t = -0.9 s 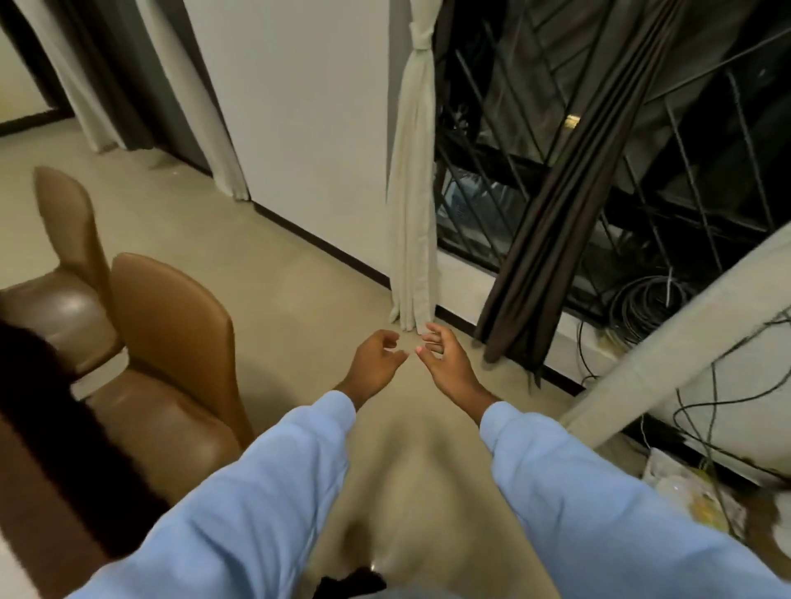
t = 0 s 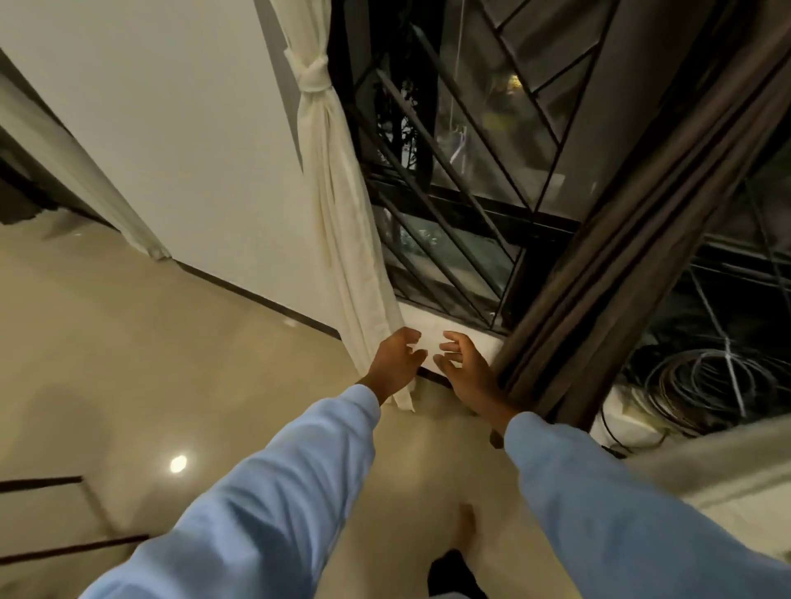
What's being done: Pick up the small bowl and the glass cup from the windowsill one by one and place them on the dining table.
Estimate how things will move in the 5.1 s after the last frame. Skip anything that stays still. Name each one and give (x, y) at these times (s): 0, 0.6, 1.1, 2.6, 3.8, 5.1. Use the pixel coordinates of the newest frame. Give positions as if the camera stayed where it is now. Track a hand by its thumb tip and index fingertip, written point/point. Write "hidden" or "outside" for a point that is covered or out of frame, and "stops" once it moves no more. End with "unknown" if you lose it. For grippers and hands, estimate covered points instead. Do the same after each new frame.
clear glass cup: hidden hidden (380, 282) (394, 349) (24, 491) outside
left hand: (424, 352)/(418, 337) (398, 265)/(396, 262) (366, 295)/(364, 292) (378, 365)/(382, 344) outside outside
right hand: (433, 355)/(441, 334) (407, 295)/(412, 286) (384, 307)/(391, 300) (390, 373)/(405, 344) (42, 526)/(49, 452) outside

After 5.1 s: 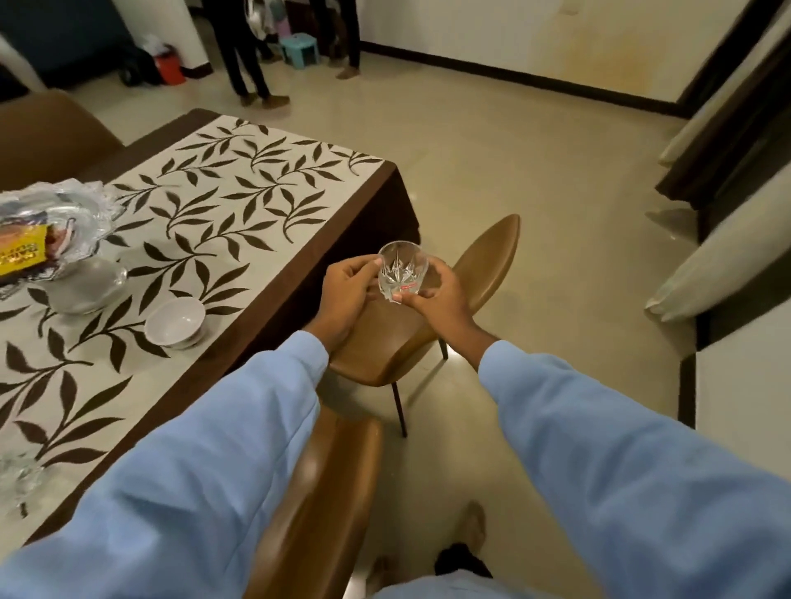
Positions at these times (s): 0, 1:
clear glass cup: (402, 270) (325, 193)
left hand: (379, 260)/(387, 256) (312, 195)/(325, 190)
right hand: (394, 297)/(417, 259) (332, 217)/(337, 195)

